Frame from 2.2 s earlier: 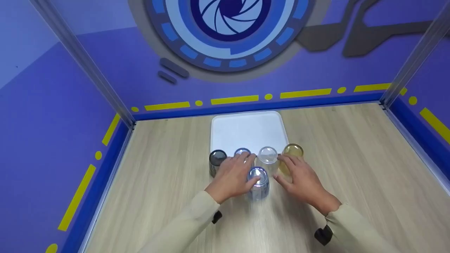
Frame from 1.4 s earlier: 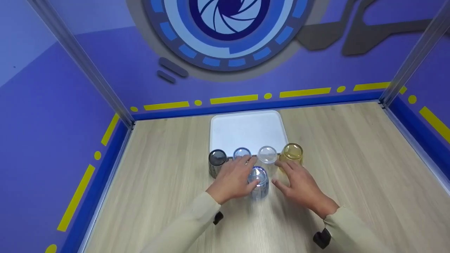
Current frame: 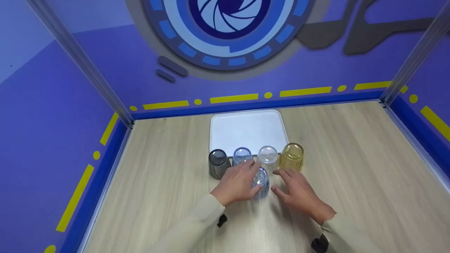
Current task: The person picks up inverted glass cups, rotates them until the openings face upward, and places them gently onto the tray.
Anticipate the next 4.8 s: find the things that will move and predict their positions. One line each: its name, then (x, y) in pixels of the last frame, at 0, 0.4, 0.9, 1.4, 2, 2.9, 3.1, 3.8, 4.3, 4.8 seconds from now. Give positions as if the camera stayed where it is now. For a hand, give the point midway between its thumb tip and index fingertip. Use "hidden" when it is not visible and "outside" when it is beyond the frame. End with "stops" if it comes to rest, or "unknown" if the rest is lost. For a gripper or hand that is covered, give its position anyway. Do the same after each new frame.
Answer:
right hand: (275, 182) (274, 184) (274, 186) (273, 187) (274, 188) stops

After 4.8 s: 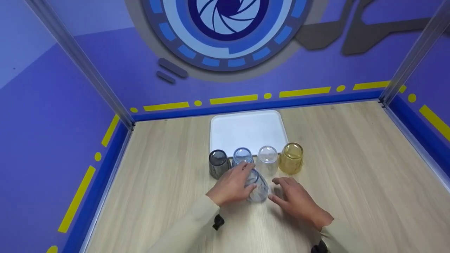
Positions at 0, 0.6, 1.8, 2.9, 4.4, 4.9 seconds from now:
right hand: (273, 191) (272, 191) (271, 191) (273, 185) (276, 179) (278, 176)

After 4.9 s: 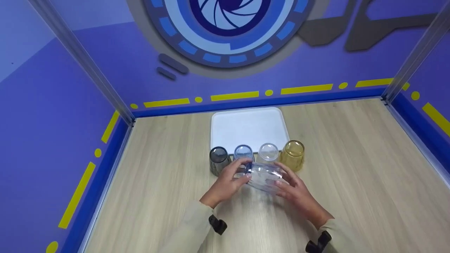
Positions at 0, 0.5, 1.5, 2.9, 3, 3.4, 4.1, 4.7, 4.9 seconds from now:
blue transparent glass cup: (264, 177) (266, 175) (274, 161) (277, 143) (277, 142) (277, 138) (278, 134) stops
left hand: (254, 170) (255, 168) (245, 161) (237, 157) (237, 157) (234, 156) stops
right hand: (279, 173) (280, 171) (290, 159) (294, 140) (294, 140) (294, 135) (294, 132) (292, 130) (290, 130)

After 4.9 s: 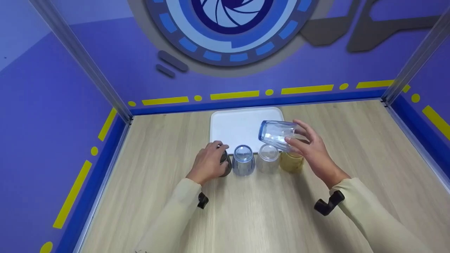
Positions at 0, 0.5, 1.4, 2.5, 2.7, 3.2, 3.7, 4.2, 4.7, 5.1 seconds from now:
right hand: (292, 131) (290, 127) (289, 124) (284, 123) (283, 123) (282, 123) (281, 123) (282, 124) (286, 124) (286, 125)

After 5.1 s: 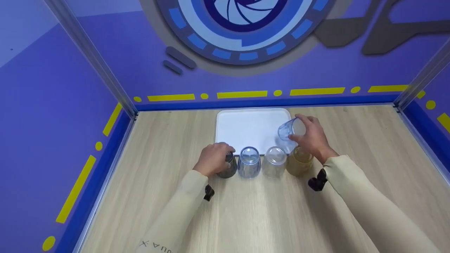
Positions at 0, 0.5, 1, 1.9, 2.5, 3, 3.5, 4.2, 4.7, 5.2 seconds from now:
right hand: (294, 128) (292, 129) (291, 131) (289, 131) (289, 132) (287, 132) (285, 131) (287, 128) (288, 129) (281, 132)

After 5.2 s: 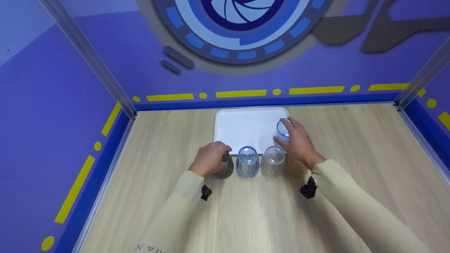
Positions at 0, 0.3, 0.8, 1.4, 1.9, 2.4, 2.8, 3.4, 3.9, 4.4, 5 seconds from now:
dark gray glass cup: (225, 165) (223, 164) (222, 162) (221, 157) (221, 154) (222, 151) (224, 148) (226, 146) (228, 145) (230, 144) (232, 144)
left hand: (230, 160) (228, 159) (226, 157) (224, 154) (225, 151) (226, 149) (226, 146) (228, 144) (229, 143) (229, 141) (231, 139)
right hand: (279, 131) (272, 133) (268, 135) (264, 135) (262, 137) (258, 140) (256, 142) unknown

